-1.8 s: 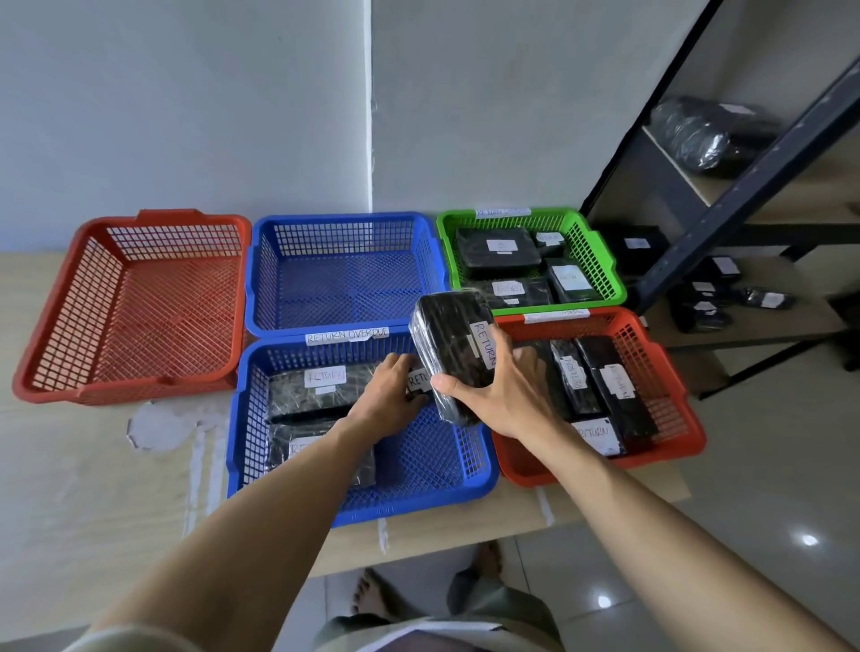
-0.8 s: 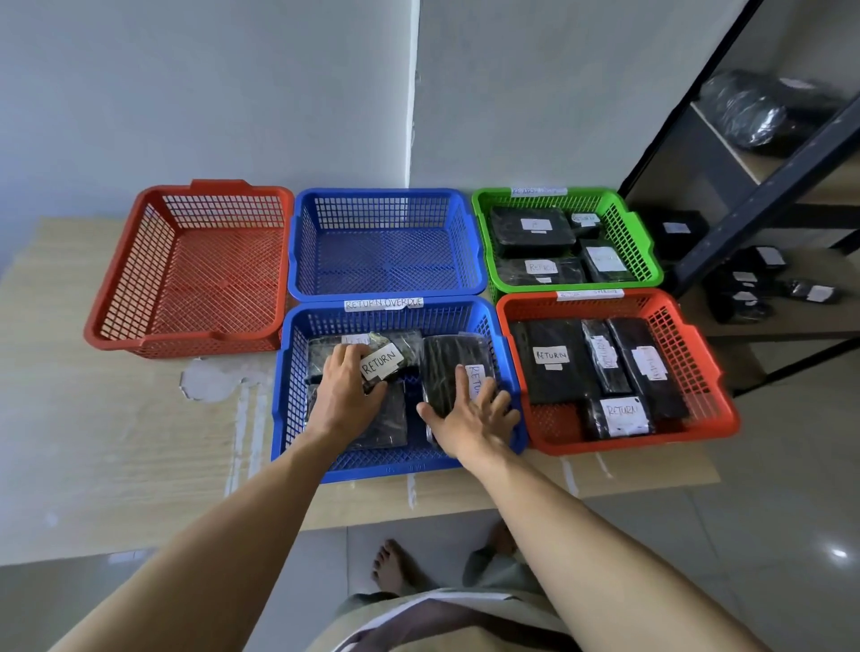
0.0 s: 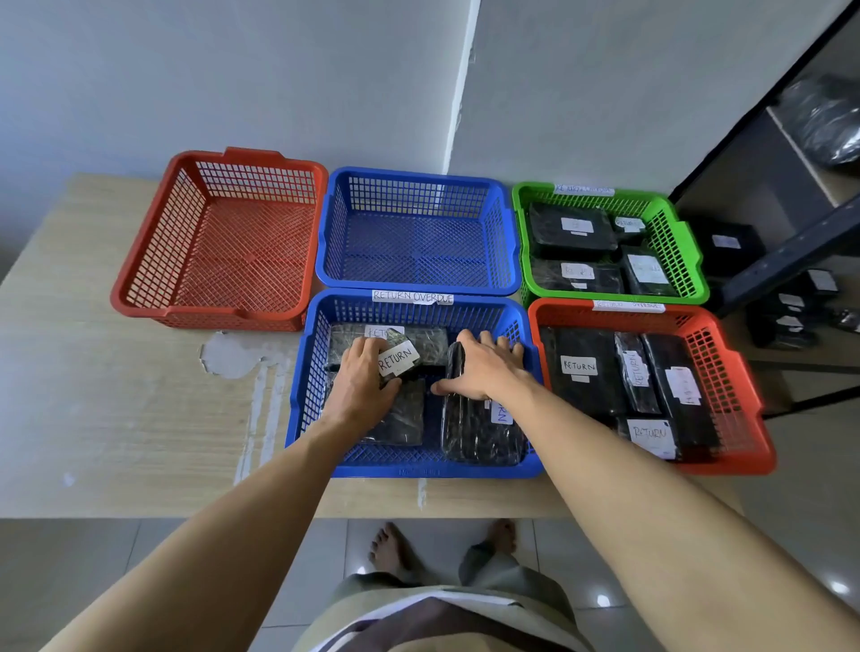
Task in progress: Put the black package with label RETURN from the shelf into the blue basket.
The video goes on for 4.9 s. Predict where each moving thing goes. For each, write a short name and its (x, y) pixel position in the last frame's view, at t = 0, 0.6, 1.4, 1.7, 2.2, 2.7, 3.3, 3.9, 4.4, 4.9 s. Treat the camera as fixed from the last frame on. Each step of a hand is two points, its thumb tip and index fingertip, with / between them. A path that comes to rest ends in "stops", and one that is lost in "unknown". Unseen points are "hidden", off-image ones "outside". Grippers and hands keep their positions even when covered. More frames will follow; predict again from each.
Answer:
large black wrapped RETURN package: (481, 406) (482, 412) (482, 430) stops
small black RETURN package: (399, 359) (396, 365) (400, 361) (402, 359) (424, 357) (423, 383) (468, 341) (467, 339) (555, 357) (602, 422)
left hand: (397, 377)/(386, 347) (394, 385)/(387, 350) (398, 380)/(388, 347) (399, 378)/(390, 344) (413, 376)/(415, 337) (369, 380)/(370, 352) (413, 375)/(413, 349) (425, 374)/(422, 343) (489, 377)/(484, 353) (543, 415)/(535, 389)
right hand: (430, 388)/(464, 336) (427, 390)/(453, 349) (430, 411)/(450, 373) (425, 406)/(444, 359) (421, 384)/(421, 334) (429, 408)/(416, 362) (467, 362)/(466, 322) (463, 360)/(474, 320) (552, 386)/(556, 330) (600, 453)/(591, 392)

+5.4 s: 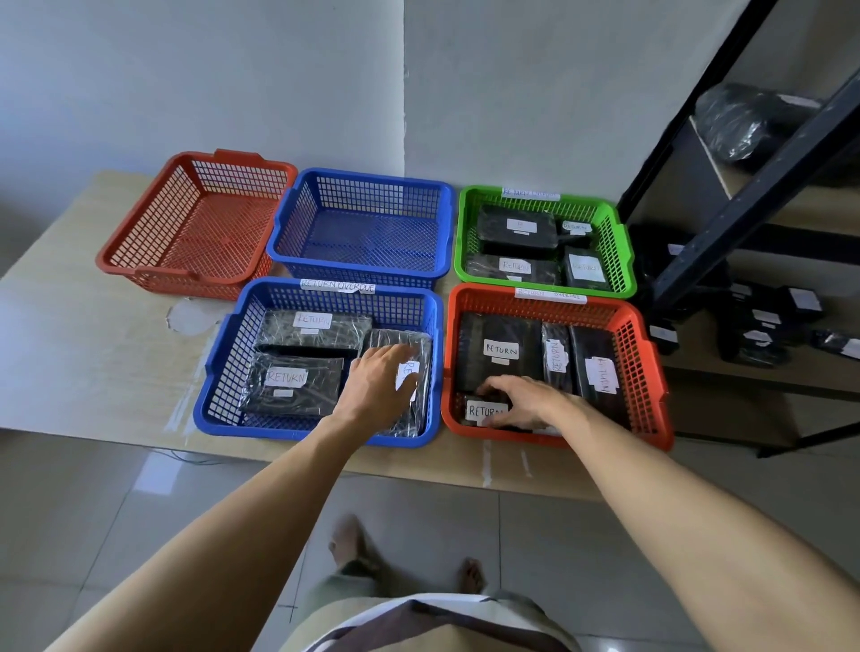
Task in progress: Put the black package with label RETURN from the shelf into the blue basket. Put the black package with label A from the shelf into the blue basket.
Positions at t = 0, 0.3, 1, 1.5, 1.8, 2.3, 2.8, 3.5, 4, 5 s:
left hand: (413, 372)/(412, 349) (382, 374)/(384, 361) (292, 369)/(297, 353) (287, 350)/(290, 328) (304, 347)/(304, 310) (310, 346)/(303, 297) (310, 347)/(304, 301) (311, 348)/(308, 302) (306, 341)/(307, 310) (469, 364)/(460, 327)
right hand: (479, 426)/(476, 391) (474, 384)/(478, 361) (343, 347)/(370, 318) (336, 347)/(360, 308) (343, 340)/(365, 311) (346, 333)/(370, 313) (348, 340)/(364, 328) (348, 352)/(375, 331) (343, 360)/(375, 334) (510, 370)/(511, 329)

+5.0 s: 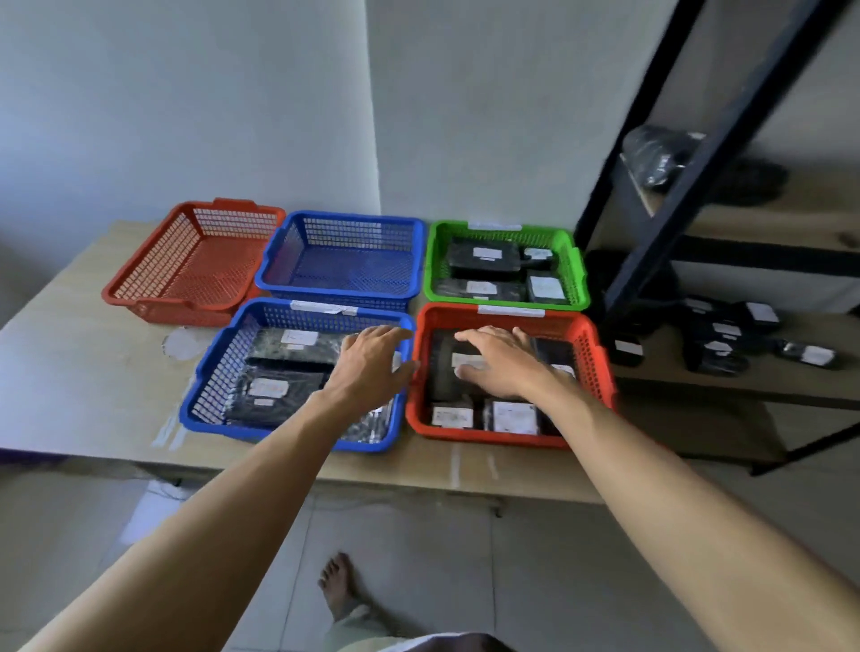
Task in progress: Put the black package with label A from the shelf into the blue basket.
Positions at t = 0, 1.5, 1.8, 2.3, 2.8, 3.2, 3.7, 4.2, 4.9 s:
gray-black wrapped RETURN package: hidden outside outside outside outside outside outside (730, 331) (450, 279)
left hand: (416, 360)/(410, 330) outside outside outside outside outside outside/(842, 281) (689, 404)/(663, 379) (415, 349)/(395, 334)
right hand: (454, 366)/(456, 332) outside outside outside outside outside outside (785, 398)/(744, 300) (474, 321)/(473, 256)

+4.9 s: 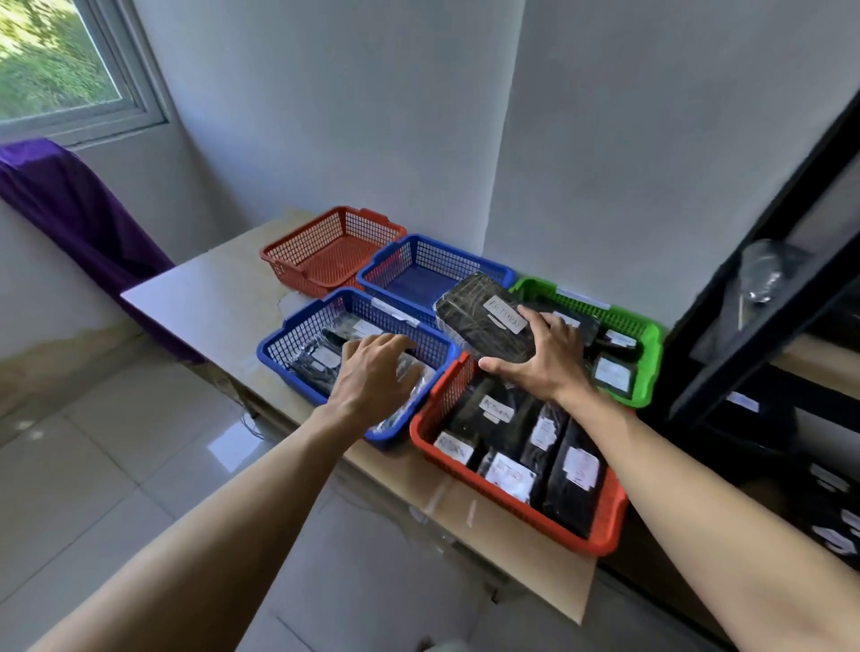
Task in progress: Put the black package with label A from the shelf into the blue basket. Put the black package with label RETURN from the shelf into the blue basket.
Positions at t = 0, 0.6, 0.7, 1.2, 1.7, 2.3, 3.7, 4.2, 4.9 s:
gray-black wrapped RETURN package: (486, 319) (452, 254) (451, 250) (456, 276) (460, 275) (469, 285) stops
left hand: (422, 360)/(414, 343) (404, 266)/(403, 255) (409, 259)/(408, 250) (432, 276)/(433, 270) (450, 276)/(450, 272) (498, 305)/(495, 291) outside outside outside
right hand: (484, 359)/(521, 308) (443, 275)/(479, 248) (442, 271)/(475, 245) (458, 298)/(469, 272) (468, 295)/(483, 274) (535, 323)/(558, 302) outside outside outside

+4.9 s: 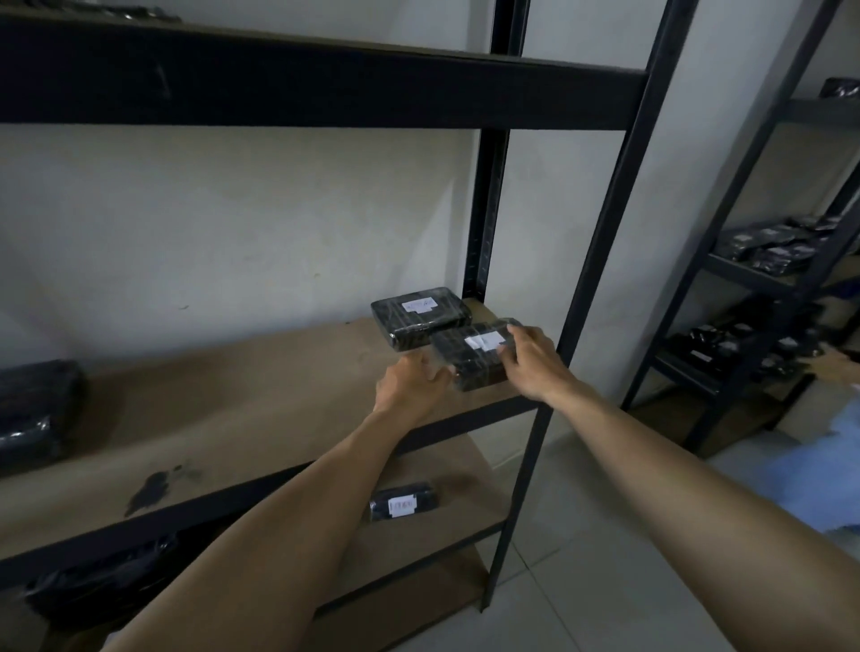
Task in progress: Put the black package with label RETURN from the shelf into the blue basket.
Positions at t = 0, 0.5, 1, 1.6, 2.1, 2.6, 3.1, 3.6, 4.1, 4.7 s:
black wrapped package labeled A: (480, 352) (468, 351) (465, 365) (347, 451) outside outside outside outside outside outside
left hand: (452, 366)/(435, 368) (436, 371)/(428, 359) (436, 387)/(422, 367) (252, 564)/(215, 536) outside unknown
right hand: (500, 346)/(508, 326) (478, 384)/(510, 318) (498, 348)/(508, 330) (401, 422)/(400, 397) outside/(27, 638) outside outside outside outside outside

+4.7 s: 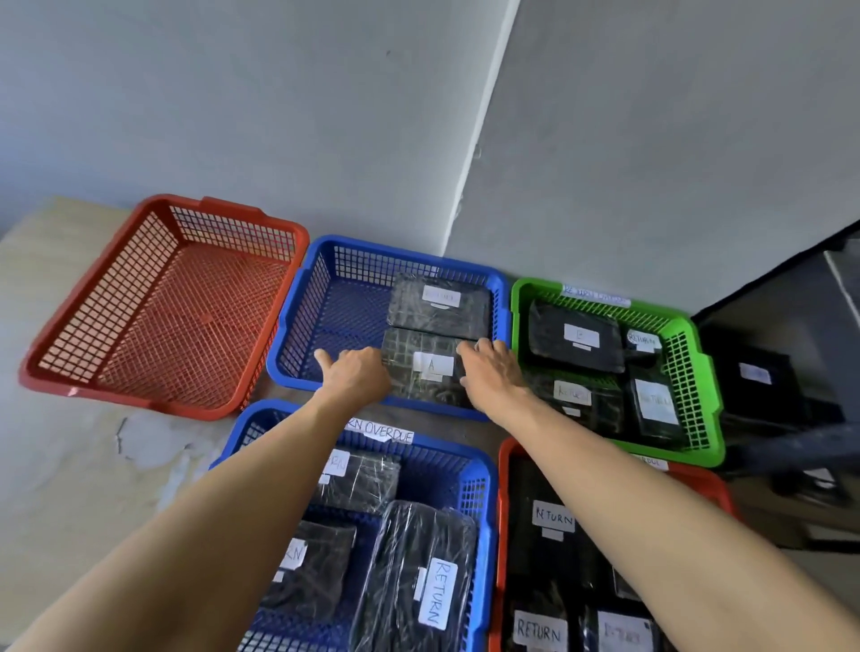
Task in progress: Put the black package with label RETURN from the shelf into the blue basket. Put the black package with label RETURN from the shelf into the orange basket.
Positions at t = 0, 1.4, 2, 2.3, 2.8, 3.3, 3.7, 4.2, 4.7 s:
black wrapped package labeled A: (430, 368) (459, 380) (459, 380) (459, 380) hidden hidden hidden hidden hidden
left hand: (368, 373)/(373, 380) outside outside outside outside outside outside outside outside
right hand: (469, 372)/(464, 344) outside outside outside outside outside outside outside outside

